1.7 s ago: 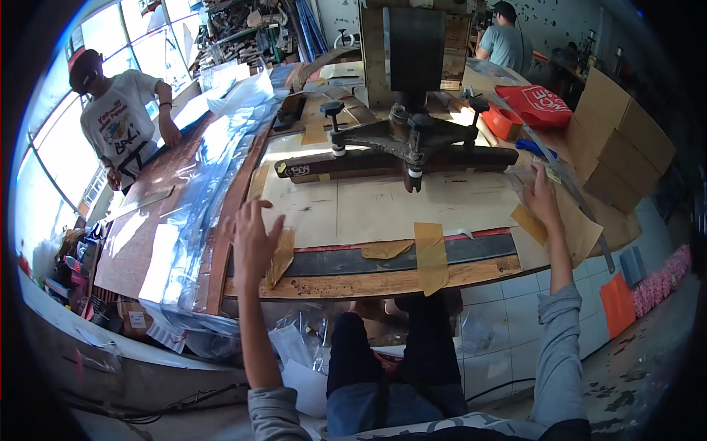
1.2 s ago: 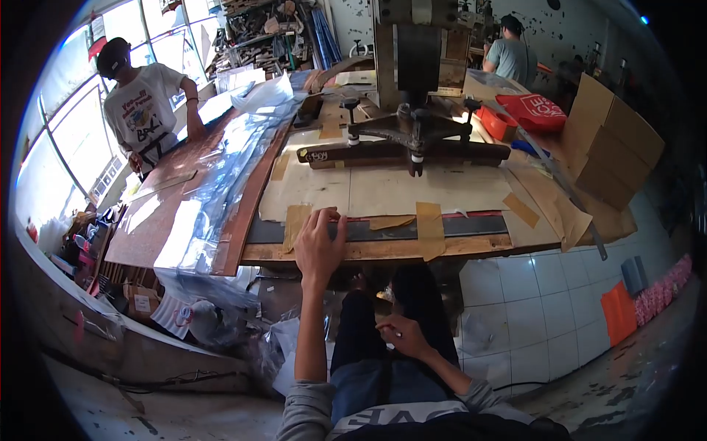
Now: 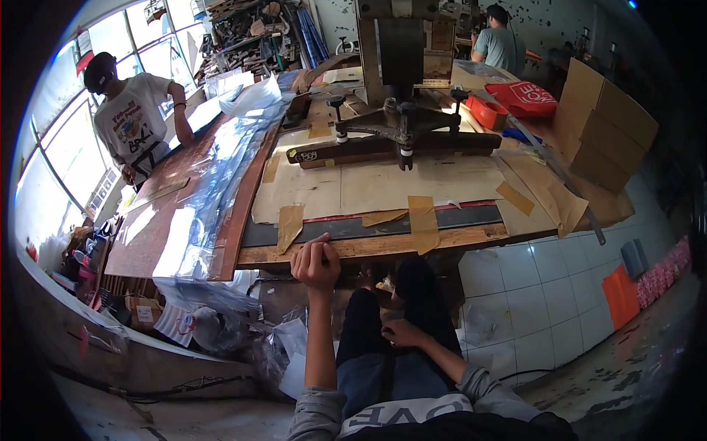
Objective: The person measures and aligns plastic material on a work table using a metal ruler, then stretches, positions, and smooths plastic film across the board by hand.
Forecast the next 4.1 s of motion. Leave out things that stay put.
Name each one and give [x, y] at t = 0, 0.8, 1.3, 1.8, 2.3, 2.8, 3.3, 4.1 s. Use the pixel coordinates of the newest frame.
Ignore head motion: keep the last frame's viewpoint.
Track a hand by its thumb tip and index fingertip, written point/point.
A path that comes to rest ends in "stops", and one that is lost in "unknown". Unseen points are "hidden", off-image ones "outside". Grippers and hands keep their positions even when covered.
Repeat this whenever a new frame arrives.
left hand: [322, 241]/[325, 246] [401, 251]/[403, 237] [399, 252]/[404, 237] [398, 254]/[404, 235] [398, 253]/[405, 235] [362, 236]/[366, 216] [334, 184]/[341, 169] [331, 180]/[337, 171]
right hand: [382, 335]/[383, 332] [416, 252]/[426, 232] [417, 253]/[427, 232] unknown

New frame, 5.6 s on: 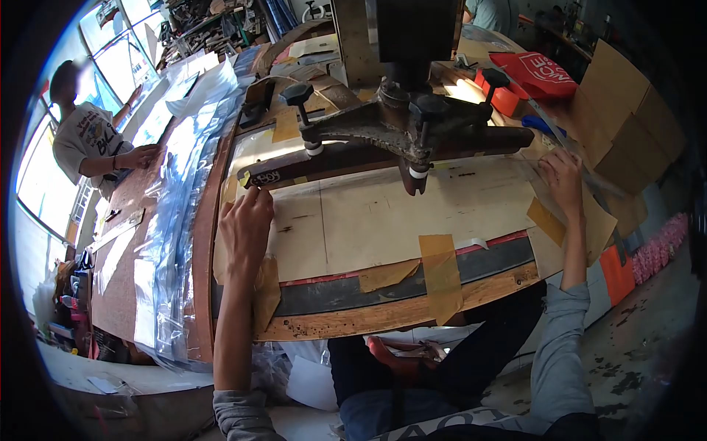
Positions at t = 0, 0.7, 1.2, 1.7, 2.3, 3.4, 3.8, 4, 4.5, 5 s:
long clear plastic strip: [403, 176] [406, 181] [404, 183] [401, 181] [419, 211] [426, 290] [421, 290] [423, 291] [412, 290] [426, 283]
left hand: [266, 203]/[264, 204] [265, 206]/[265, 200] [264, 206]/[267, 198] [264, 203]/[267, 194] [266, 207]/[267, 196] [416, 322]/[404, 297] [419, 320]/[409, 298] [419, 323]/[408, 300] [367, 330]/[342, 304] [338, 330]/[314, 307]
right hand: [544, 163]/[544, 163] [553, 174]/[552, 170] [563, 176]/[562, 174] [561, 170]/[563, 172] [590, 230]/[592, 230] [468, 307]/[457, 292] [466, 307]/[456, 294] [467, 306]/[456, 293] [466, 307]/[466, 285] [514, 285]/[509, 270]

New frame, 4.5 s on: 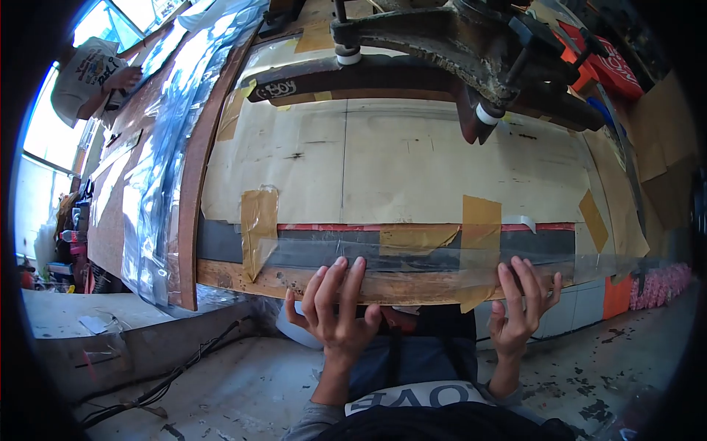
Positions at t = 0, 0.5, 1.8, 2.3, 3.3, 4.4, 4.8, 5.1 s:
long clear plastic strip: [442, 262] [461, 259] [455, 315] [436, 354] [290, 334] hidden hidden hidden
left hand: [379, 305]/[352, 263] [343, 300]/[318, 262] [363, 337]/[335, 316] [412, 364]/[415, 343] [285, 350]/[262, 327] [321, 315]/[304, 292] stops
right hand: [497, 299]/[502, 269] [550, 285]/[548, 265] [561, 297]/[563, 283] [425, 374]/[416, 373] [387, 384]/[379, 372] [399, 364]/[392, 349] [403, 360]/[394, 347] [400, 357]/[389, 345]

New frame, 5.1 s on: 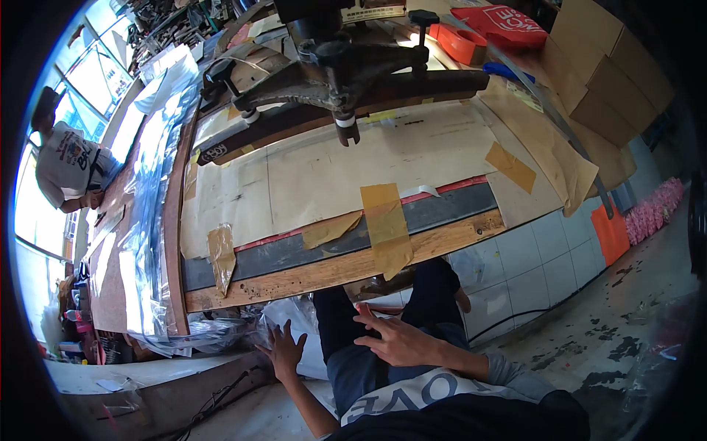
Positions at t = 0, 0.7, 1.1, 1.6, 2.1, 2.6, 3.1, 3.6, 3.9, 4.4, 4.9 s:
small clear plastic film piece: [468, 268] [468, 268] [468, 268] [500, 279] [425, 382] [330, 344] [343, 280] [328, 277] [325, 277] [327, 271] [332, 268]
left hand: [307, 336]/[287, 321] [318, 336]/[299, 322] [324, 345]/[305, 331] [328, 337]/[311, 318] [421, 347]/[388, 288] [296, 357]/[230, 315] [283, 223]/[229, 190] [260, 236]/[218, 196] [260, 250]/[230, 218] [291, 241]/[249, 208] [292, 242]/[265, 196]
right hand: [374, 349]/[359, 339] [385, 328]/[370, 319] [495, 301]/[507, 303] [507, 289]/[515, 284] [442, 339]/[441, 336] [395, 345]/[379, 330] [406, 289]/[397, 278] [372, 285]/[364, 266] [365, 264]/[365, 222] [355, 247]/[362, 199] [371, 256]/[356, 237]

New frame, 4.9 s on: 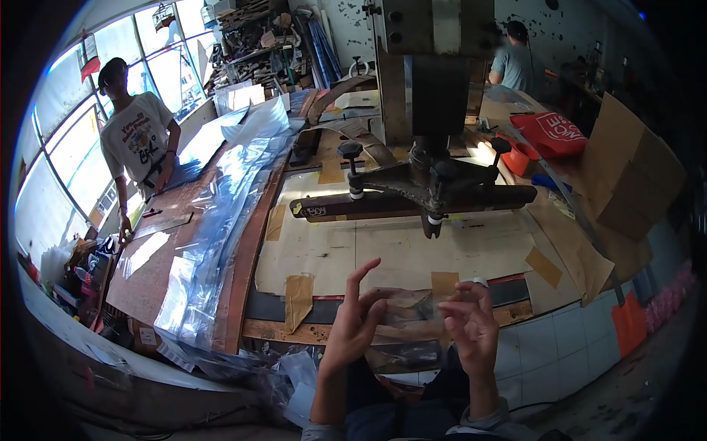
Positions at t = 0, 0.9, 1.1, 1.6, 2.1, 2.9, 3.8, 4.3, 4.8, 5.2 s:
small clear plastic film piece: [411, 325] [422, 315] [421, 310] [429, 286] [428, 287] [409, 311] [401, 317] [393, 319] [385, 321] [383, 321]
left hand: [384, 301]/[371, 262] [397, 300]/[395, 287] [395, 300]/[393, 286] [395, 302]/[393, 287] [399, 303]/[393, 286] [414, 356]/[407, 302] [387, 332]/[387, 290] [366, 319]/[378, 294] [363, 324]/[371, 297] [358, 322]/[370, 287]
right hand: [445, 319]/[439, 304] [451, 277]/[445, 270] [455, 266]/[453, 261] [464, 243]/[466, 243] [464, 244]/[464, 244] [433, 249]/[436, 246] [400, 355]/[409, 322] [399, 340]/[404, 314] [398, 342]/[399, 318] [398, 342]/[399, 317]

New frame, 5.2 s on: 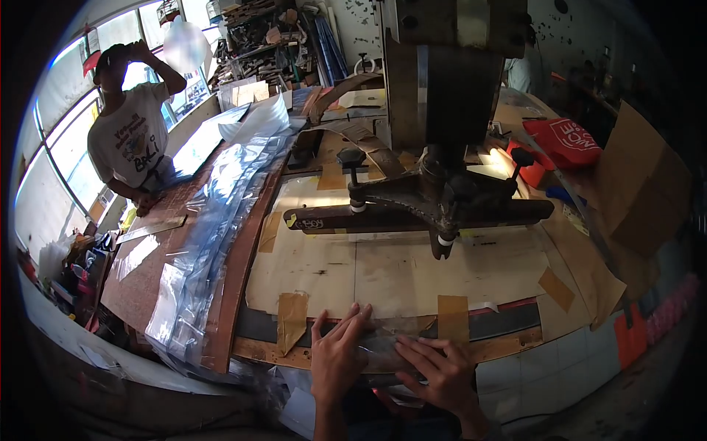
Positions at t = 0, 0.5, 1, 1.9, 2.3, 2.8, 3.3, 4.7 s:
small clear plastic film piece: [382, 346] [385, 344] [383, 343] [381, 344] [385, 342] [382, 344] [379, 345] [378, 325]
left hand: [356, 347]/[369, 312] [356, 345]/[366, 308] [353, 344]/[366, 308] [345, 344]/[362, 308] [348, 342]/[362, 309] [349, 343]/[359, 308] [347, 339]/[358, 309] [347, 320]/[359, 312]
right hand: [398, 372]/[400, 347] [398, 372]/[399, 346] [395, 372]/[399, 345] [386, 388]/[398, 341] [446, 331]/[460, 310] [500, 330]/[508, 319] [425, 415]/[426, 416] [365, 384]/[369, 380]

